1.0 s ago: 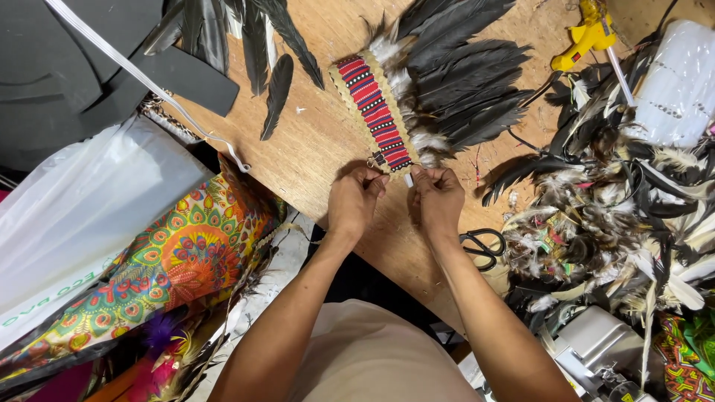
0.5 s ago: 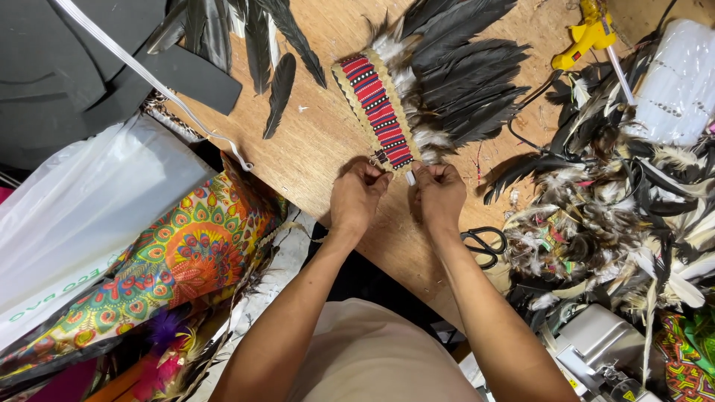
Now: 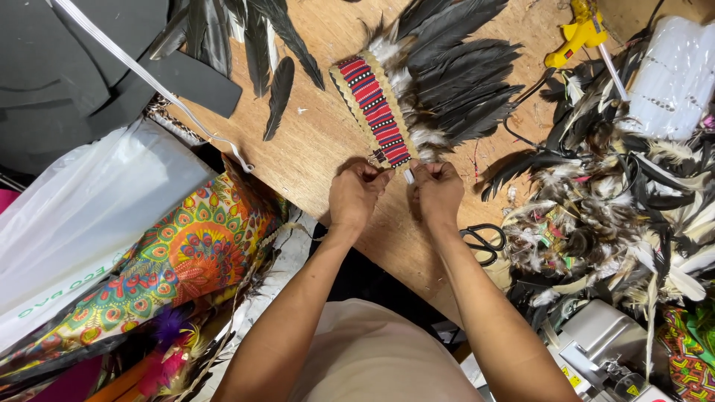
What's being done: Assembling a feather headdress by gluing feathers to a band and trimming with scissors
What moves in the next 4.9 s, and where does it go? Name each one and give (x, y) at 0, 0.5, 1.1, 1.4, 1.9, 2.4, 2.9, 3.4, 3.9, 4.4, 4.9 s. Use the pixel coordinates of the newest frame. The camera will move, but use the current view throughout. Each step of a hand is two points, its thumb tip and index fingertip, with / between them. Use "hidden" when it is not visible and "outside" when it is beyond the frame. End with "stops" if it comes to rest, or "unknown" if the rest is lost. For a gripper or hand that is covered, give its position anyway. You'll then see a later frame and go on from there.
black-handled scissors: (474, 241) (474, 241) (474, 241) (467, 240) (460, 237) (415, 220) (411, 215) (411, 215) (451, 243) (470, 258) (470, 258)
long strip of gold braided trim: (250, 274) (251, 270) (250, 270) (245, 273) (236, 286) (240, 291) (237, 288) (241, 287) (246, 278) (246, 284) (256, 260)
left hand: (393, 176)/(382, 181) (397, 177)/(382, 181) (397, 175)/(382, 178) (389, 175)/(381, 179) (380, 185)/(377, 181) (380, 184)/(380, 184) (380, 183)/(380, 185) (380, 182)/(379, 186) (395, 176)/(380, 177) (382, 169)/(366, 165) (282, 288)/(282, 288)
right hand: (412, 162)/(419, 172) (401, 165)/(418, 173) (424, 170)/(426, 177) (476, 259)/(484, 245) (468, 277)/(470, 242) (420, 225)/(415, 222) (415, 222)/(409, 213) (417, 222)/(416, 211) (448, 267)/(461, 244) (422, 195)/(414, 178) (425, 206)/(422, 184)

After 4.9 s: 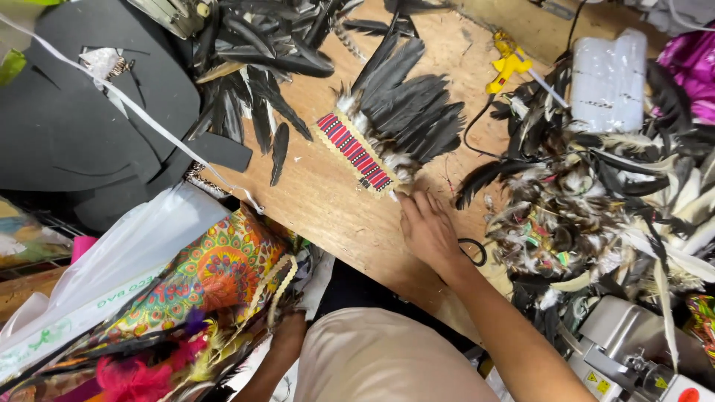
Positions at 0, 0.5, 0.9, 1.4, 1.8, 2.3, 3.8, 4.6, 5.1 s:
black feather headdress with red striped band: (385, 131) (388, 120) (473, 47) (640, 92) (604, 79) (546, 46) (451, 53) (486, 45) (496, 55)
left hand: (303, 317)/(303, 319) (355, 133)/(346, 135) (410, 61)/(394, 60) (506, 112)/(474, 129) (464, 121)/(433, 141) (432, 129)/(433, 113) (384, 121)/(378, 116) (382, 113)/(378, 95) (385, 111)/(394, 119)
right hand: (407, 215)/(401, 197) (456, 290)/(454, 283) (481, 250)/(483, 247) (568, 213)/(555, 214) (564, 213)/(558, 199) (537, 201)/(522, 183) (471, 225)/(467, 211) (480, 215)/(479, 189) (504, 206)/(496, 177)

